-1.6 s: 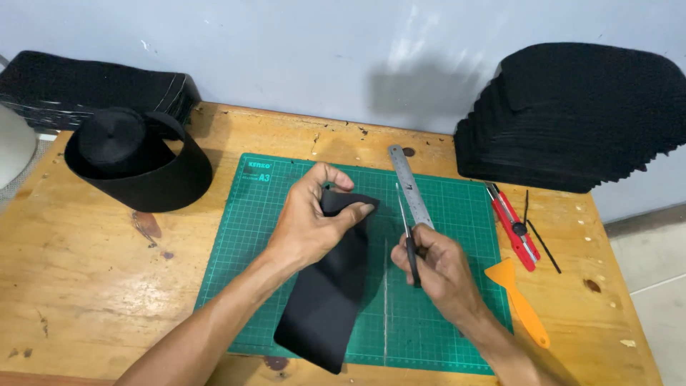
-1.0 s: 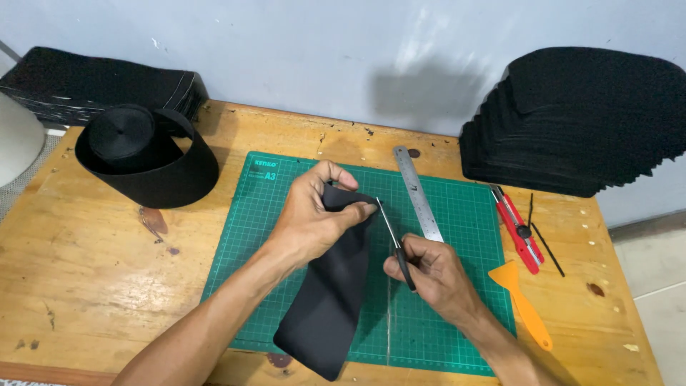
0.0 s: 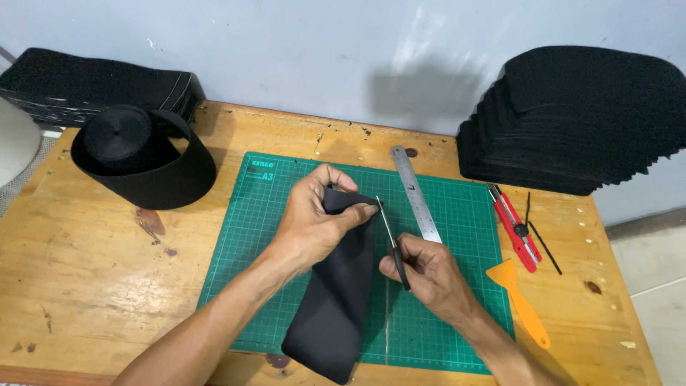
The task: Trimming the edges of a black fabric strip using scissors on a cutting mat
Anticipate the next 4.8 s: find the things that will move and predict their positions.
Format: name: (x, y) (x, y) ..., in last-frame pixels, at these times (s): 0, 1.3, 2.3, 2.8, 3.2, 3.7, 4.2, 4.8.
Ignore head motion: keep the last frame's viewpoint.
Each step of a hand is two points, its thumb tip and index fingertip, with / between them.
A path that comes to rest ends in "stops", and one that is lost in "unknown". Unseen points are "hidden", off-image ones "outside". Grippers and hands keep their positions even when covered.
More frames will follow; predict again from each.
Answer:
black fabric strip: (334, 289) (350, 297) (352, 296) (348, 293) (342, 290) (321, 287) (309, 287) (308, 290)
left hand: (372, 207)/(351, 194) (382, 213)/(359, 202) (383, 212)/(361, 202) (379, 212)/(357, 200) (375, 213)/(356, 197) (367, 219)/(352, 198) (361, 222)/(350, 202) (363, 225)/(350, 204)
right hand: (381, 260)/(405, 276) (385, 265)/(387, 275) (384, 265)/(364, 252) (381, 267)/(369, 266) (380, 265)/(386, 279) (377, 270)/(384, 283) (378, 278)/(387, 289) (381, 282)/(392, 290)

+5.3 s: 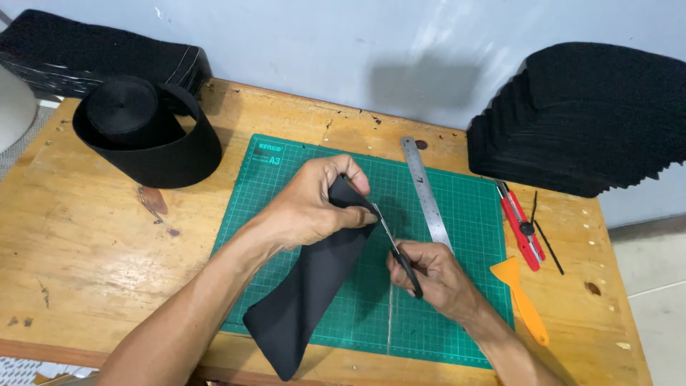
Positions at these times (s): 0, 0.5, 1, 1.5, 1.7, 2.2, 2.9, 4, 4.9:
black fabric strip: (315, 278) (309, 276) (326, 274) (360, 289) (364, 290) (370, 269) (353, 281) stops
black-handled scissors: (396, 250) (400, 250) (466, 205) (447, 213) (457, 204) (432, 223) (405, 237) stops
left hand: (375, 215)/(363, 196) (367, 219)/(371, 199) (374, 213)/(366, 184) (399, 226)/(380, 199) (401, 224)/(383, 200) (390, 192)/(374, 172) (386, 198)/(374, 181) (384, 200)/(366, 185) (384, 202)/(365, 186)
right hand: (389, 269)/(395, 282) (384, 268)/(414, 286) (453, 224)/(429, 210) (421, 223)/(445, 206) (429, 218)/(451, 205) (421, 233)/(414, 244) (396, 256)/(403, 268) (391, 257)/(403, 270) (390, 254)/(402, 270)

